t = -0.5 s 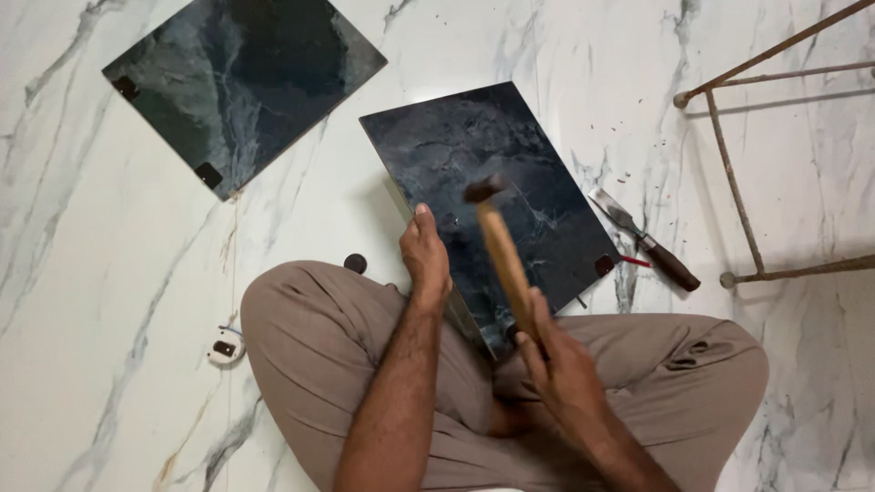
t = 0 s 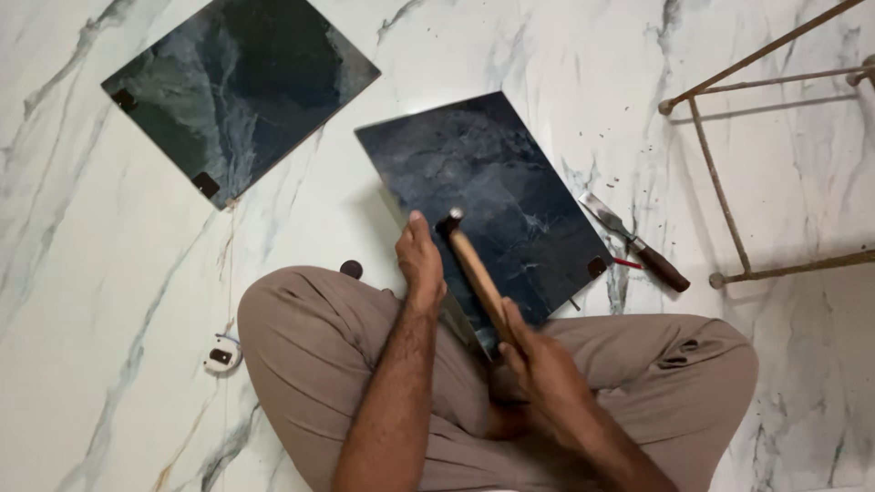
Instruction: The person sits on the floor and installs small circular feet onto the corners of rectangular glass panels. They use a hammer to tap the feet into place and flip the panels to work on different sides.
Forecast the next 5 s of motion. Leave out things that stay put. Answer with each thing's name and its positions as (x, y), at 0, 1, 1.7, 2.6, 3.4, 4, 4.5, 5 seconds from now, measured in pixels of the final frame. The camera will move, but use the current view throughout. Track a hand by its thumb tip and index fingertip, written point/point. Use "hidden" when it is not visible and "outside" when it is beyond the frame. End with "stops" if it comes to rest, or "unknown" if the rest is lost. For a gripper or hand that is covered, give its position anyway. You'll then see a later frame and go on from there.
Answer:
wooden-handled hammer: (485, 290) (481, 294) (487, 294) (506, 287) (520, 307) (501, 290) (492, 297) (503, 292)
left hand: (415, 215)/(430, 223) (418, 221)/(431, 244) (423, 220)/(434, 222) (431, 217)/(446, 239) (424, 220)/(445, 240) (422, 220)/(438, 246) (421, 219)/(433, 247) (417, 221)/(431, 246)
right hand: (503, 350)/(500, 299) (496, 351)/(501, 304) (510, 355)/(506, 310) (520, 348)/(529, 305) (518, 331)/(520, 292) (503, 316)/(508, 280) (490, 317)/(500, 283) (502, 309)/(505, 272)

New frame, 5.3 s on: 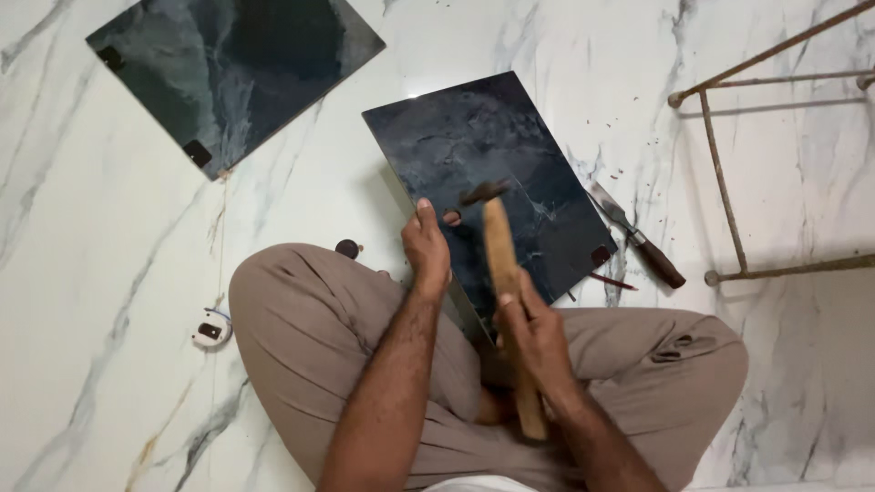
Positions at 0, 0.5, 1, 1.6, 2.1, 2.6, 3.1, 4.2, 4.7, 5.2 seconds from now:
wooden-handled hammer: (507, 284) (509, 289) (498, 285) (502, 280) (492, 287) (496, 283) (505, 288) (495, 292) (497, 298) (537, 313)
left hand: (422, 203)/(443, 222) (428, 205)/(438, 234) (422, 206)/(437, 231) (425, 205)/(433, 232) (424, 209)/(435, 236) (422, 208)/(434, 233) (421, 211)/(431, 236) (416, 211)/(424, 239) (415, 216)/(425, 242) (414, 216)/(433, 229)
right hand: (505, 296)/(516, 265) (508, 301)/(514, 270) (497, 303)/(510, 267) (502, 304)/(516, 268) (495, 310)/(504, 273) (493, 306)/(504, 271) (503, 310)/(518, 278) (495, 306)/(503, 276) (497, 307)/(501, 283) (536, 313)/(523, 289)

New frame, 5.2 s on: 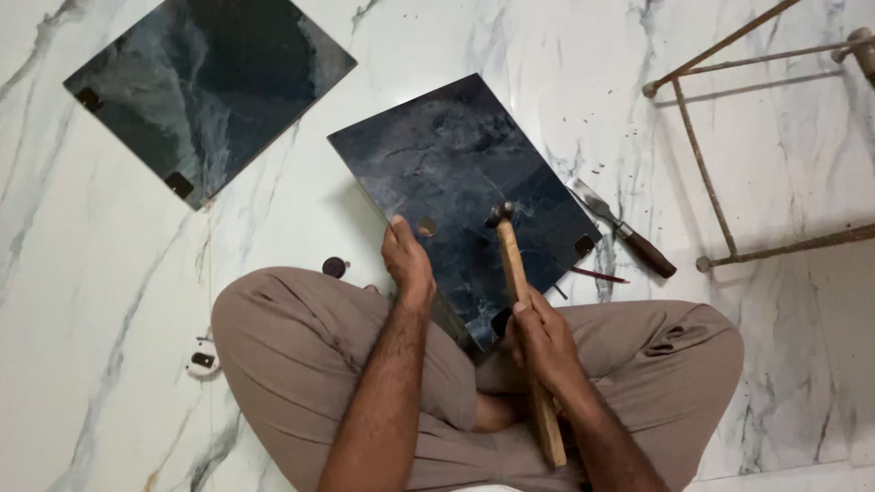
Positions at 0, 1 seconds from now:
wooden-handled hammer: (522, 303) (509, 257)
left hand: (396, 217)/(417, 228) (413, 197)/(435, 199)
right hand: (520, 303)/(508, 281) (515, 281)/(515, 232)

